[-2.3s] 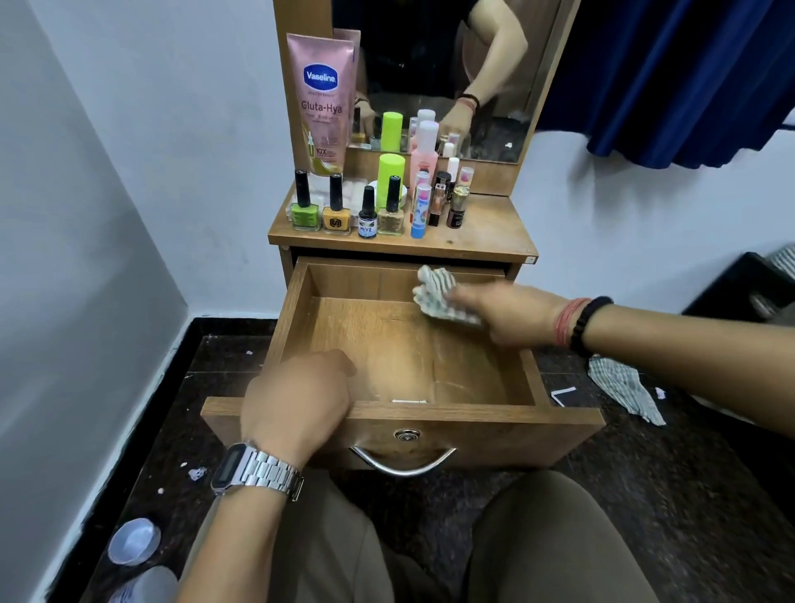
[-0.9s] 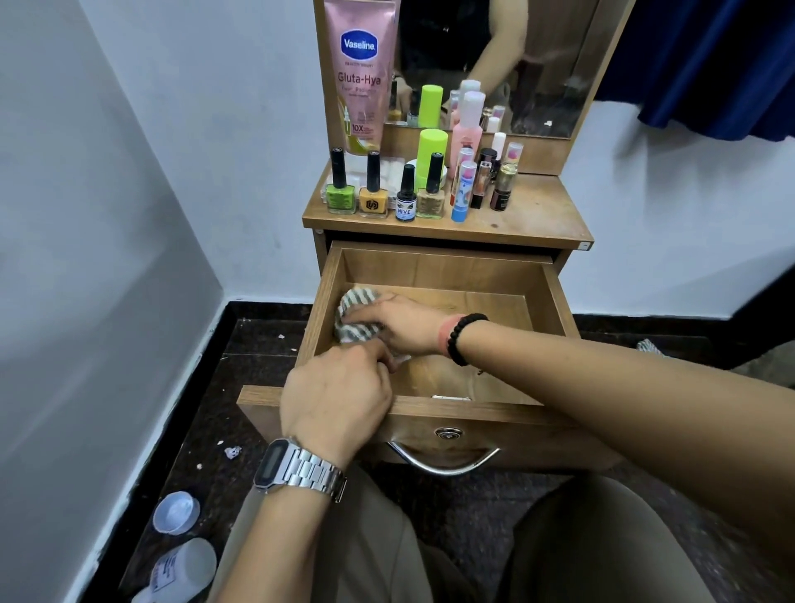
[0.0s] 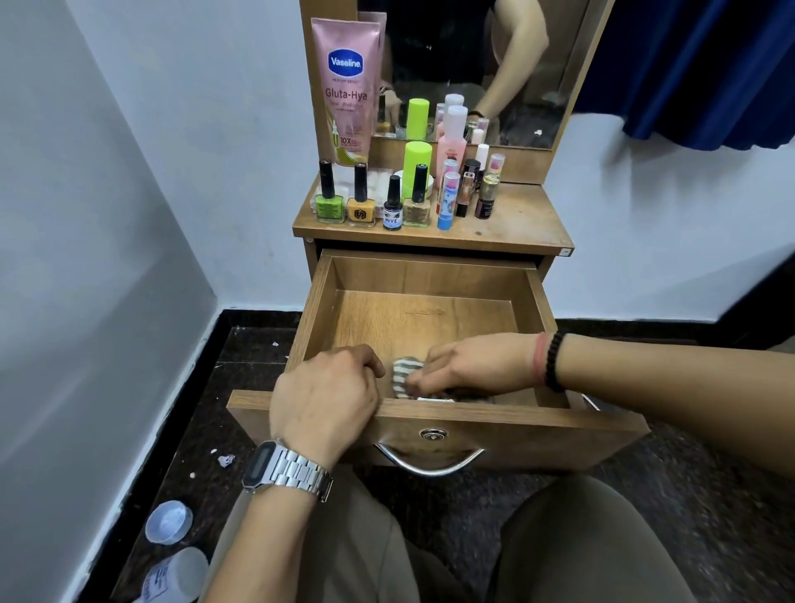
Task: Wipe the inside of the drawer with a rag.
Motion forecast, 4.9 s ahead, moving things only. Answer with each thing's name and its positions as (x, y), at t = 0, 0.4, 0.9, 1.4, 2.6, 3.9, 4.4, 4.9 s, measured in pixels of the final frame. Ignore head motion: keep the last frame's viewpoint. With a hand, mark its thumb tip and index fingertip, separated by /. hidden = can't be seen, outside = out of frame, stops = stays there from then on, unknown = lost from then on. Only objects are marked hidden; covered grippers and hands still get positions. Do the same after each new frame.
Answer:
green and white checked rag: (407, 377) (335, 344) (343, 332) (477, 329) (332, 348) (488, 385) (451, 316) (494, 343)
right hand: (438, 390)/(412, 392) (376, 367)/(353, 367) (378, 365)/(344, 344) (481, 339)/(470, 306) (358, 360)/(336, 348) (509, 385)/(481, 378) (467, 307)/(445, 294) (509, 368)/(517, 359)

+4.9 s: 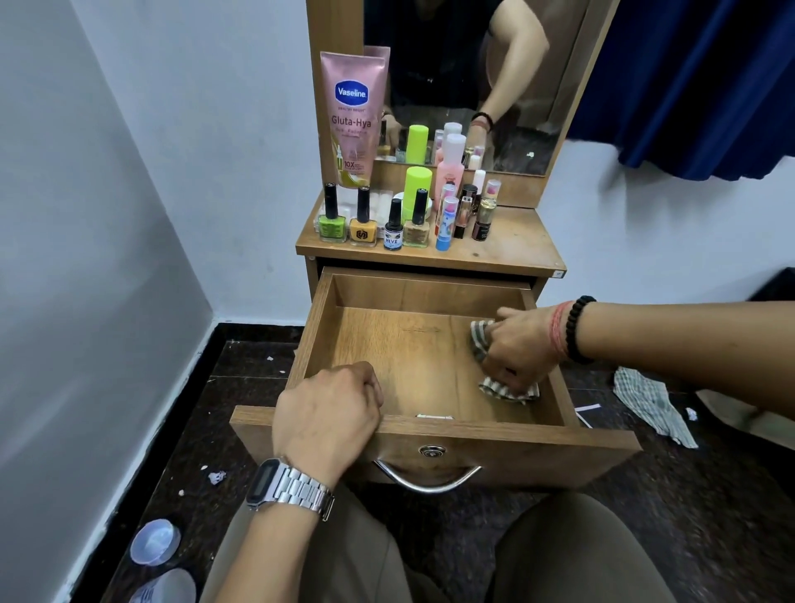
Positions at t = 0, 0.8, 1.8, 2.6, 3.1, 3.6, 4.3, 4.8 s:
green and white checked rag: (489, 361) (539, 411) (472, 337) (325, 316) (338, 314) (456, 304) (555, 346) (645, 223)
left hand: (366, 376)/(370, 384) (365, 377)/(371, 389) (366, 377)/(372, 388) (368, 373)/(364, 375) (375, 378)/(369, 385) (371, 377)/(369, 390) (526, 403)/(552, 345) (519, 424)/(560, 373)
right hand: (504, 386)/(512, 377) (530, 403)/(524, 424) (479, 338)/(480, 324) (324, 306)/(335, 288) (347, 311)/(341, 309) (461, 301)/(444, 289) (582, 335)/(521, 309) (647, 227)/(659, 184)

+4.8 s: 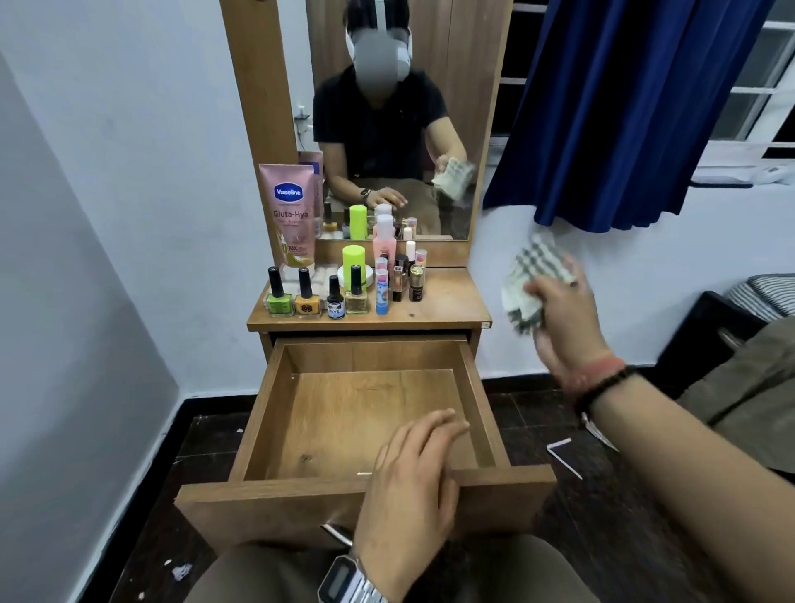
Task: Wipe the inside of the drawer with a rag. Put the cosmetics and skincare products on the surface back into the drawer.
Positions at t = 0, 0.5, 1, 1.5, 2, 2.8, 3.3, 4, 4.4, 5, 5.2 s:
green and white checked rag: (532, 283) (452, 282) (446, 273) (456, 280) stops
pink Vaseline lotion tube: (291, 214) (291, 214) (291, 214) (291, 214) (291, 214) (295, 215) (230, 134) (301, 393) (319, 402) (311, 400) (305, 393)
left hand: (443, 473)/(472, 422) (455, 516)/(480, 473) (448, 501)/(470, 482) (447, 491)/(470, 463) (378, 403)/(400, 397) (293, 158)/(293, 161) (184, 41)/(199, 46) (289, 326)/(295, 326) (294, 432)/(309, 411) (314, 453)/(336, 434) (319, 448)/(336, 428)
right hand: (531, 288)/(537, 252) (455, 286)/(456, 294) (442, 278)/(439, 269) (441, 325)/(449, 298) (422, 437)/(417, 388) (410, 489)/(392, 428) (416, 469)/(398, 409) (414, 476)/(391, 425) (408, 486)/(384, 435) (408, 502)/(382, 455) (408, 501)/(383, 454)

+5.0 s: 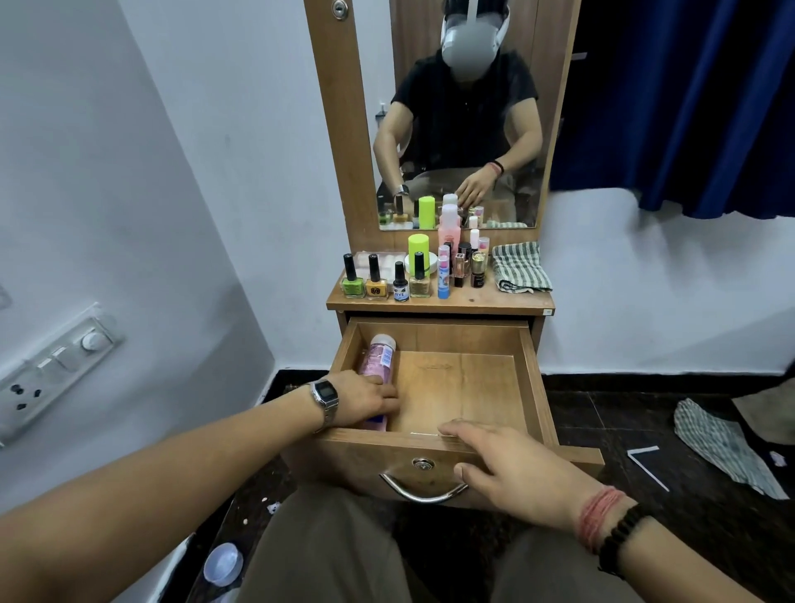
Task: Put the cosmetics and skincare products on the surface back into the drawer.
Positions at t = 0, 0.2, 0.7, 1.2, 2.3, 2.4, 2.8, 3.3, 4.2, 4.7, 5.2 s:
pink Vaseline lotion tube: (376, 372) (372, 365) (372, 382) (372, 387) (357, 363) stops
clear plastic box of false nails: (375, 264) (375, 264) (375, 264) (375, 264) (375, 264) (371, 262) (355, 264) (273, 254) (425, 379) (421, 378) (418, 374)
left hand: (377, 416)/(397, 403) (381, 412)/(397, 398) (363, 382)/(370, 359) (364, 386)/(375, 375) (349, 274)/(351, 275) (353, 273)/(349, 275) (352, 264)/(338, 269) (260, 239)/(262, 242) (416, 369)/(415, 375) (417, 419)/(418, 370) (408, 399)/(414, 366)
right hand: (451, 460)/(432, 419) (452, 460)/(432, 419) (452, 461)/(433, 420) (453, 466)/(431, 423) (451, 469)/(420, 435) (454, 471)/(422, 438) (451, 479)/(416, 425) (441, 475)/(423, 417) (457, 395)/(458, 367) (455, 382)/(445, 369) (448, 382)/(445, 369)

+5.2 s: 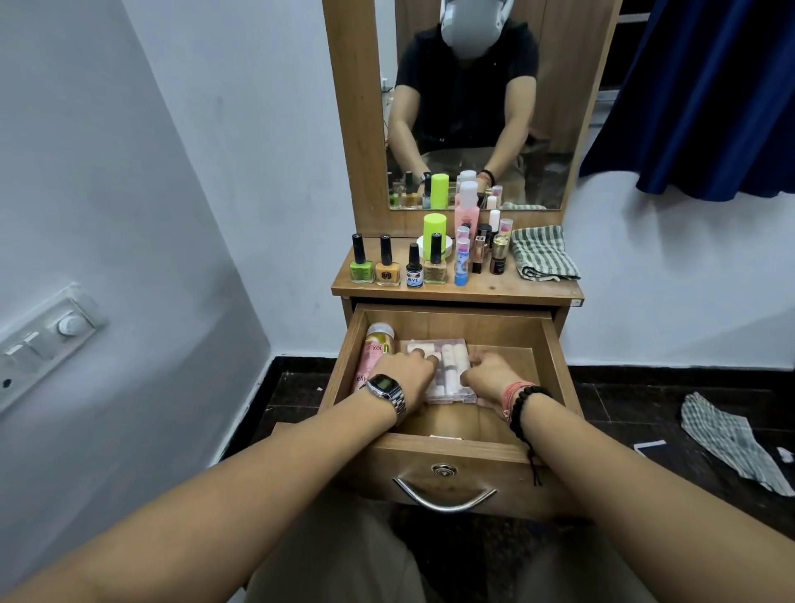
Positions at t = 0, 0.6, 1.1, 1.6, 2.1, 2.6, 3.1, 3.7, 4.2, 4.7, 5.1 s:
clear plastic box of false nails: (440, 370) (437, 365) (487, 378) stops
green nail polish bottle: (360, 265) (360, 265) (360, 265) (360, 265) (360, 267) (394, 323) (487, 354) (486, 346) (499, 339) stops
left hand: (421, 394)/(428, 359) (417, 375)/(423, 354) (445, 356)/(442, 339) (366, 232)/(373, 208) (355, 246)/(359, 239) (386, 303)/(393, 294) (483, 337)/(488, 330) (482, 326)/(489, 318) (470, 286)/(476, 280) (441, 242)/(451, 228) (441, 245)/(451, 239)
right hand: (465, 377)/(460, 362) (462, 387)/(461, 364) (518, 413)/(512, 360) (510, 438)/(502, 370) (514, 438)/(505, 369) (515, 438)/(505, 368) (517, 443)/(507, 377) (520, 442)/(507, 376) (511, 445)/(501, 376) (513, 443)/(503, 372) (517, 437)/(505, 368)

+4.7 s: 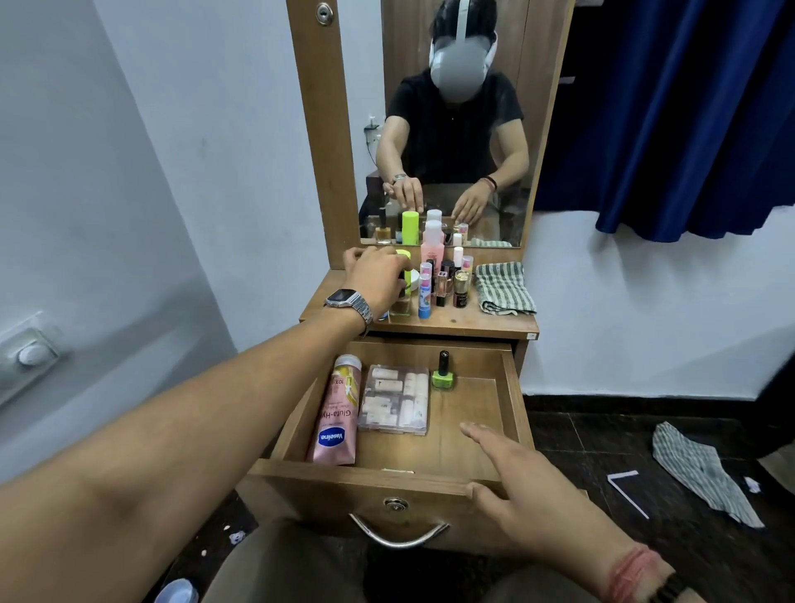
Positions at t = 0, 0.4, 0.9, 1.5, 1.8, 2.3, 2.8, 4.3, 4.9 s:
beige glitter nail polish bottle: (401, 302) (402, 307) (446, 390) stops
yellow nail polish bottle: (353, 301) (353, 301) (353, 301) (353, 301) (353, 301) (356, 303) (383, 340) (446, 393) (446, 393)
left hand: (403, 277)/(413, 264) (400, 281)/(410, 275) (445, 374)/(454, 367) (444, 368)/(454, 363) (444, 365)/(454, 354) (354, 281)/(362, 258) (379, 326)/(387, 314) (410, 251)/(413, 227) (402, 259)/(400, 238)

